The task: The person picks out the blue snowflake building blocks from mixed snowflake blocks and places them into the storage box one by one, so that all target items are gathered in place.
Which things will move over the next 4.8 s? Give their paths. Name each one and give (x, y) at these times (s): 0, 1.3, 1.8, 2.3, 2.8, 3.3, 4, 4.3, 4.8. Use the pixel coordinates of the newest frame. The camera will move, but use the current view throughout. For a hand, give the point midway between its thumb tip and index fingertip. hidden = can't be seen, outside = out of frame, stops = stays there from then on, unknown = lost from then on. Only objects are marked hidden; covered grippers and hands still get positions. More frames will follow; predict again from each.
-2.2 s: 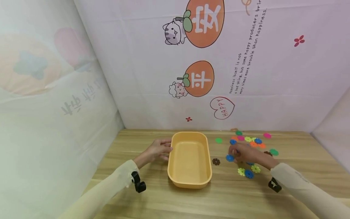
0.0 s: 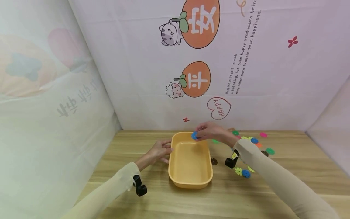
blue snowflake block: (195, 136) (181, 149) stops
right hand: (198, 135) (185, 149) (183, 147) (187, 139) (199, 132) (217, 134) (240, 149) (240, 149) (240, 146)

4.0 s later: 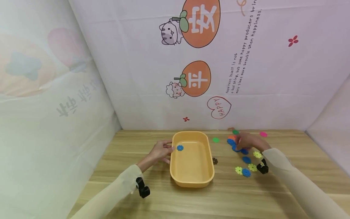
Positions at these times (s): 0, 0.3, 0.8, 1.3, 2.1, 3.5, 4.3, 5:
blue snowflake block: (235, 147) (235, 146) (235, 145) (227, 139) (212, 133) (186, 146) (189, 147) (190, 147)
right hand: (240, 148) (240, 148) (240, 145) (232, 138) (216, 132) (191, 144) (192, 143) (192, 138)

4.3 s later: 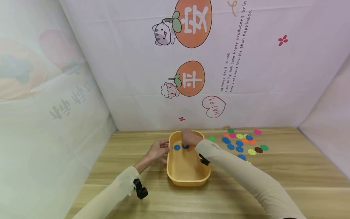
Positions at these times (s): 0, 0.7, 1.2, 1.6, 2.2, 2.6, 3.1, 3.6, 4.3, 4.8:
blue snowflake block: (225, 139) (225, 139) (225, 139) (225, 139) (225, 139) (224, 139) (225, 139) (226, 139) (215, 133) (202, 132)
right hand: (188, 143) (188, 137) (206, 129) (223, 133) (232, 136) (230, 140) (230, 141) (231, 137) (220, 132) (206, 130)

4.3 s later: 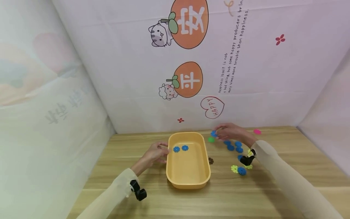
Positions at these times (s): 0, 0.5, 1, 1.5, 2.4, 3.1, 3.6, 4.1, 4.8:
blue snowflake block: (214, 134) (200, 133) (185, 137) (176, 151) (176, 155) stops
right hand: (219, 132) (205, 131) (189, 135) (180, 149) (181, 143) (196, 134) (209, 134) (224, 136) (230, 142)

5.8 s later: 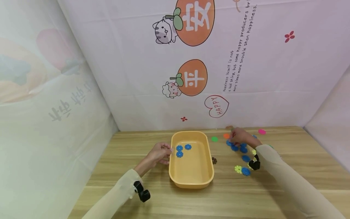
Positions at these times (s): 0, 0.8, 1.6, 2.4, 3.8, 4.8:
blue snowflake block: (229, 143) (203, 132) (190, 138) (187, 152) (191, 154) (191, 154)
right hand: (234, 141) (207, 130) (193, 136) (190, 150) (198, 134) (231, 138)

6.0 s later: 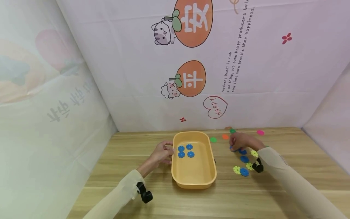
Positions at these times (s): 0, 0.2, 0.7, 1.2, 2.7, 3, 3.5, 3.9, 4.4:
blue snowflake block: (233, 148) (233, 149) (227, 144) (218, 137) (180, 149) (181, 159) stops
right hand: (235, 148) (235, 148) (230, 142) (221, 135) (186, 150) (186, 157) (184, 159) (185, 153) (194, 141)

